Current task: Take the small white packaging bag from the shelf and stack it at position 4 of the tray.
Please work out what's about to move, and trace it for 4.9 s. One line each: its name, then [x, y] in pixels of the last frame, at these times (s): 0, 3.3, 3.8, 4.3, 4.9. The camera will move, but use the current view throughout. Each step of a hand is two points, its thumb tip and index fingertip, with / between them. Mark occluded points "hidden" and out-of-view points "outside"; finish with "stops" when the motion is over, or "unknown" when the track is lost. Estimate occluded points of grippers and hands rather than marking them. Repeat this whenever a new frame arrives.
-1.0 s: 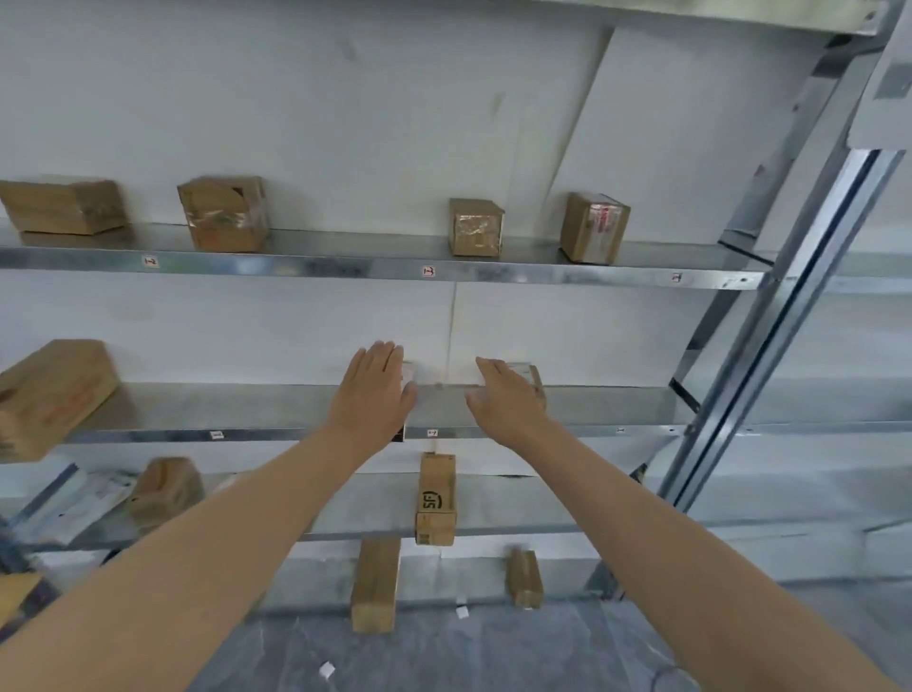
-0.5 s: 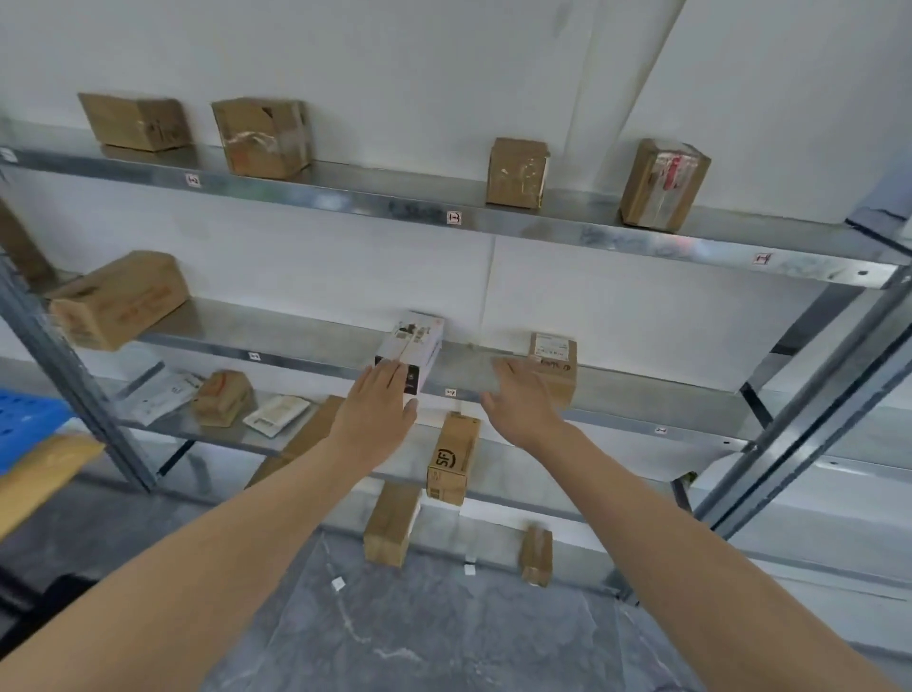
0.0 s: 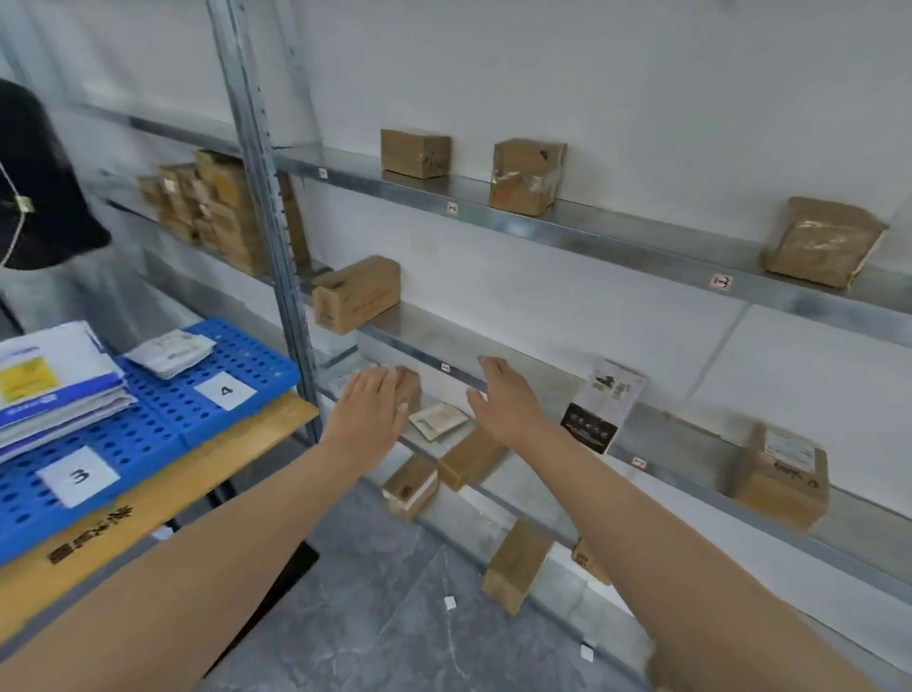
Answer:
white packaging bag with handwritten 032: hidden [348, 372] [330, 360] [308, 345] [209, 333]
left hand: [403, 399]/[392, 364] [327, 353]/[327, 356] unknown
right hand: [469, 386]/[481, 354] [346, 360]/[345, 368] unknown

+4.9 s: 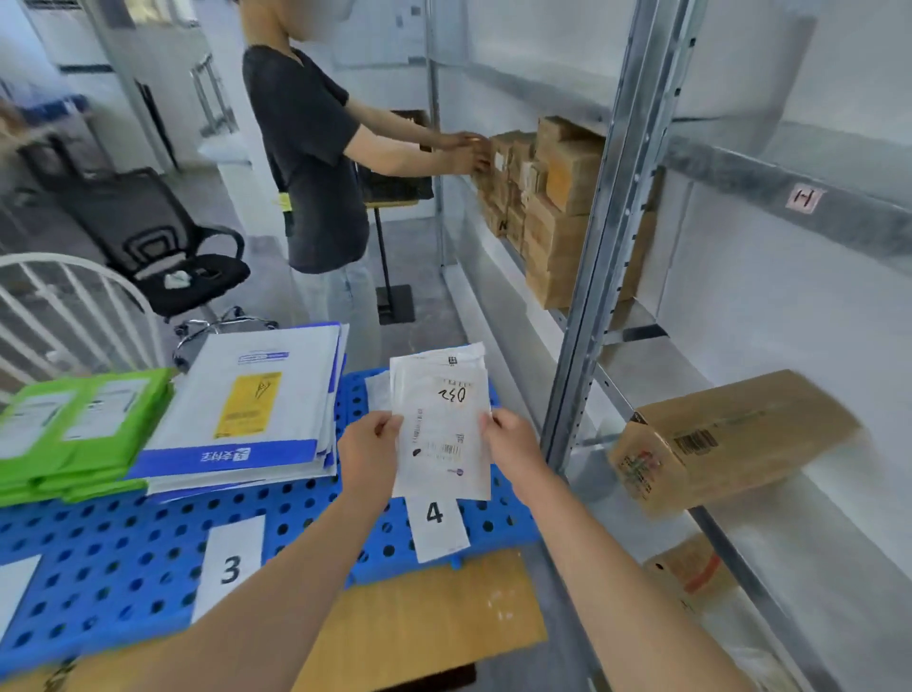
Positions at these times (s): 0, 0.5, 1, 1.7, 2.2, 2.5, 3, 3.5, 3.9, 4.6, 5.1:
white packaging bag with handwritten 032: [440, 424] [417, 383] [411, 405] [407, 382] stops
small white packaging bag with yellowish barcode label: [762, 671] [762, 671] [762, 671] [762, 671] [762, 671] [762, 671] [762, 671] outside [742, 684] outside outside
left hand: [395, 415]/[402, 430] [370, 385]/[376, 389] [375, 400]/[368, 394] [412, 381]/[406, 352] [598, 651]/[602, 582] outside outside/[709, 667] [720, 661]/[709, 643] [718, 648]/[698, 641] [706, 670]/[703, 672] outside
right hand: [484, 414]/[479, 437] [427, 366]/[435, 370] [417, 387]/[432, 384] [443, 384]/[460, 368] outside outside outside outside outside outside outside

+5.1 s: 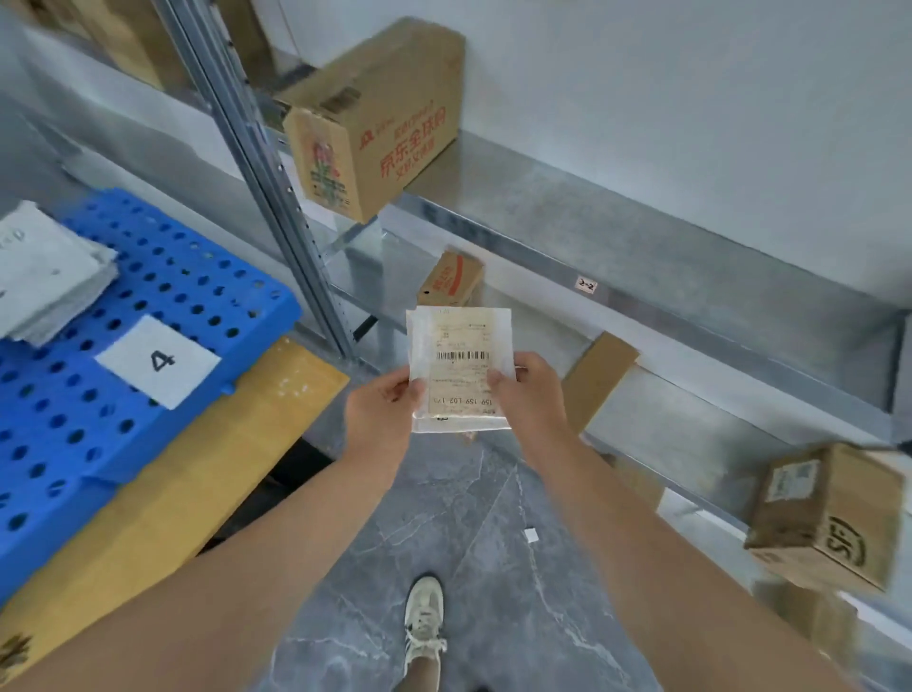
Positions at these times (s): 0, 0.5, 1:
small white packaging bag with yellowish barcode label: [460, 368] [128, 324] outside
left hand: [417, 381]/[427, 367] outside/[20, 331] outside
right hand: [491, 368]/[498, 357] [227, 289]/[231, 298] outside

